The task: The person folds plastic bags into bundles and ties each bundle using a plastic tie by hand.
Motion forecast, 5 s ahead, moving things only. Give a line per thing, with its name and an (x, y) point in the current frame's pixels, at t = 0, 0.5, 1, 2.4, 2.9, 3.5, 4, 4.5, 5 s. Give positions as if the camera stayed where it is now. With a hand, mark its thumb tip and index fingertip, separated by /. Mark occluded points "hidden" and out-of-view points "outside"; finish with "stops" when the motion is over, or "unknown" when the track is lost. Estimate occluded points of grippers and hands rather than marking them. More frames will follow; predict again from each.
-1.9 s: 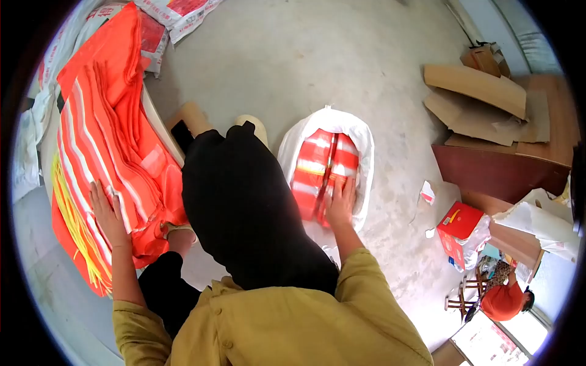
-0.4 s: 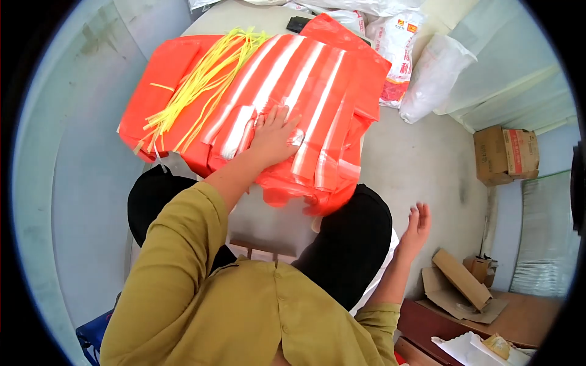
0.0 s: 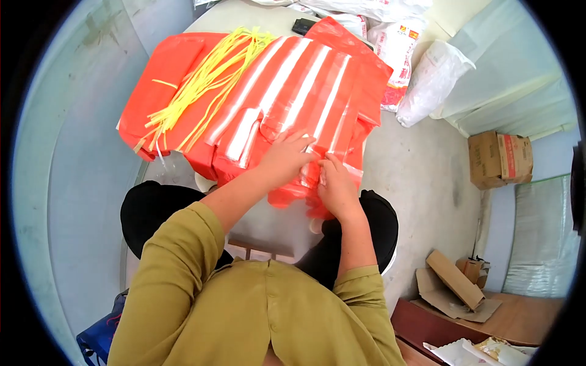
red and white striped plastic bags: (288, 102) (295, 95) (300, 89) (286, 133) (282, 128) (277, 136) (286, 127) (286, 118) (287, 119)
left hand: (299, 163)/(310, 156) (293, 145)/(302, 128) (257, 125)/(254, 96) (213, 150)/(216, 116) (216, 154)/(217, 116) (206, 144)/(211, 120) (210, 144)/(215, 120) (210, 153)/(213, 123) (214, 143)/(228, 128)
right hand: (322, 179)/(322, 158) (333, 155)/(331, 145) (359, 126)/(354, 124) (328, 224)/(319, 209) (265, 132)/(269, 106) (313, 88)/(320, 74) (326, 77)/(329, 70) (239, 131)/(238, 127) (229, 164)/(218, 146)

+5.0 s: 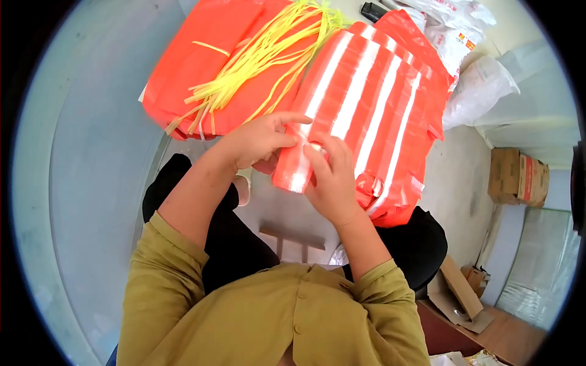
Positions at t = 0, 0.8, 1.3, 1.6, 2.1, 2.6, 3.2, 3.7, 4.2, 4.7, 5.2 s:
red and white striped plastic bags: (357, 114) (363, 105) (366, 116) (369, 117) (369, 108) (375, 111) (372, 116) (369, 101) stops
left hand: (294, 142)/(309, 123) (307, 128)/(298, 116) (330, 153)/(344, 145) (330, 157)/(346, 151) (332, 155)/(343, 150) (336, 147)/(346, 140) (335, 161)/(348, 158) (335, 161)/(340, 155) (332, 162)/(337, 158) (337, 157)/(339, 152) (345, 145)/(342, 140)
right hand: (309, 170)/(304, 148) (356, 144)/(356, 138) (360, 154)/(373, 140) (341, 190)/(347, 179) (373, 170)/(375, 162) (409, 170)/(415, 159) (393, 207)/(403, 182) (376, 151)/(367, 137) (357, 152)/(360, 138) (359, 152)/(355, 146) (363, 163)/(366, 149)

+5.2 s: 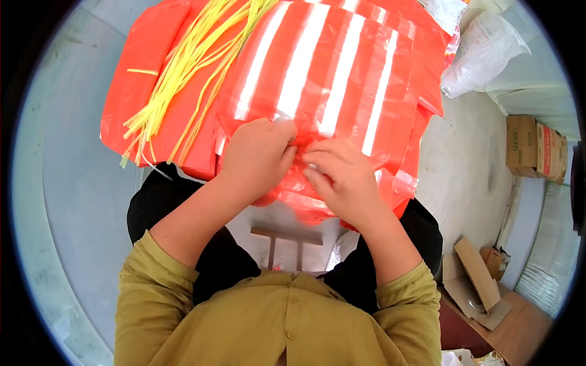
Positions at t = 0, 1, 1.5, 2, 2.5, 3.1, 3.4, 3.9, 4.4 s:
red and white striped plastic bags: (313, 82) (325, 83) (336, 109) (332, 106) (341, 110) (346, 111) (343, 130) (336, 127) (334, 127)
left hand: (290, 148)/(281, 143) (279, 155)/(297, 141) (265, 149)/(264, 136) (259, 128)/(258, 117) (256, 165)/(267, 130) (238, 141)/(256, 125) (237, 124)/(240, 123) (252, 100)/(244, 102) (255, 103)/(241, 105)
right hand: (310, 171)/(310, 152) (340, 171)/(327, 144) (361, 155)/(352, 149) (390, 170)/(391, 150) (389, 186)/(388, 160) (406, 179)/(400, 162) (414, 173)/(413, 175) (412, 147)/(411, 148) (407, 143)/(411, 143)

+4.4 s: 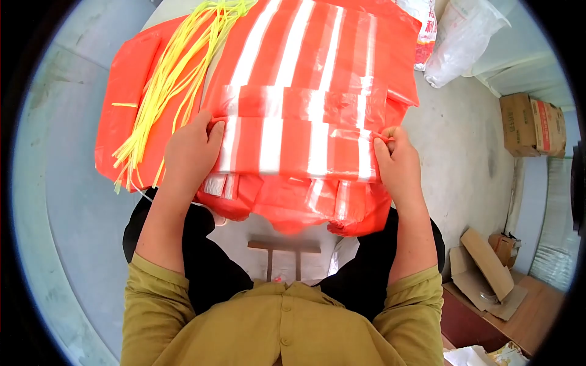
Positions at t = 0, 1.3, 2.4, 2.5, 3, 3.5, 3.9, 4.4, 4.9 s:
red and white striped plastic bags: (296, 135) (293, 133) (297, 118) (297, 118) (301, 111) (320, 119) (311, 116) (309, 109) (316, 113)
left hand: (219, 124)/(208, 127) (217, 162)/(241, 128) (258, 133)/(282, 100) (258, 131)/(279, 100) (259, 138)/(260, 121) (275, 162)/(275, 112) (281, 160)/(301, 109) (275, 157)/(306, 130) (276, 162)/(304, 137)
right hand: (377, 140)/(383, 140) (352, 172)/(334, 130) (329, 142)/(313, 104) (335, 137)/(318, 103) (384, 101)/(386, 77) (330, 163)/(324, 150) (300, 167)/(294, 151) (323, 128)/(329, 117) (297, 155)/(301, 105)

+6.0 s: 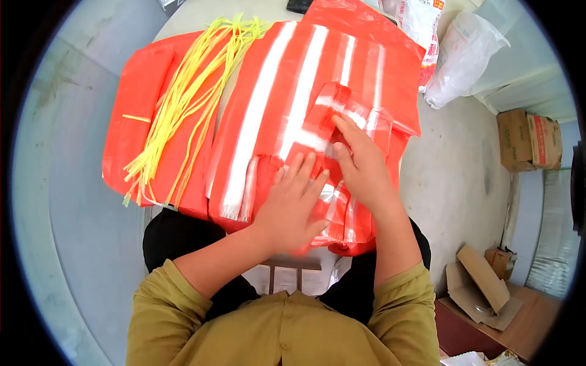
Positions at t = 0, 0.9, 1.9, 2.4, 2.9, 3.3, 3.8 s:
red and white striped plastic bags: (311, 151) (296, 156) (298, 159) (304, 157) (318, 157) (310, 166) (307, 166)
yellow plastic tie: hidden hidden hidden hidden (183, 111) (249, 101) (247, 121)
left hand: (326, 221)/(323, 172) (323, 223)/(334, 202) (290, 180)/(286, 147) (220, 140)/(211, 126) (175, 126)/(178, 134) (295, 191)/(294, 183) (277, 143)/(285, 136)
right hand: (336, 146)/(335, 122) (304, 166)/(325, 116) (304, 165)/(332, 128) (302, 175)/(337, 123) (321, 164)/(321, 142) (316, 173)/(311, 152) (327, 179)/(328, 154)

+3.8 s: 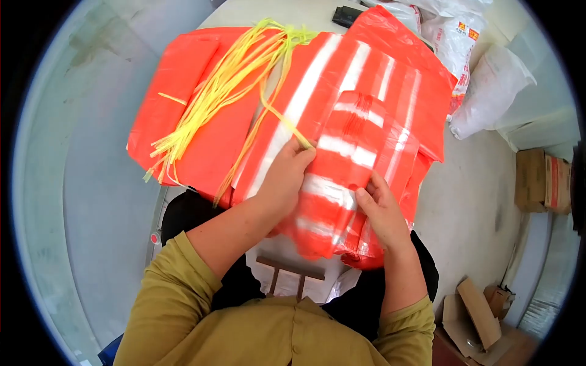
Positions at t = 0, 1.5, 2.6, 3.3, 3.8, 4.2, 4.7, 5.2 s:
red and white striped plastic bags: (336, 174) (326, 169) (328, 174) (329, 180) (325, 178) (327, 182) (332, 185) (332, 186)
yellow plastic tie: (286, 121) (354, 137) (332, 155) (333, 166) (325, 163) (329, 168) (335, 169) (343, 158)
left hand: (311, 147)/(319, 142) (315, 142)/(309, 149) (323, 156)/(316, 154) (321, 166)/(317, 164) (309, 154)/(288, 152) (316, 162)/(297, 164) (330, 182)/(328, 185) (327, 167)/(322, 160)
right hand: (353, 189)/(356, 166) (339, 170)/(342, 140) (338, 168)/(339, 152) (335, 170)/(337, 169) (344, 173)/(351, 178) (334, 169)/(332, 182) (328, 174)/(328, 168) (333, 170)/(334, 166)

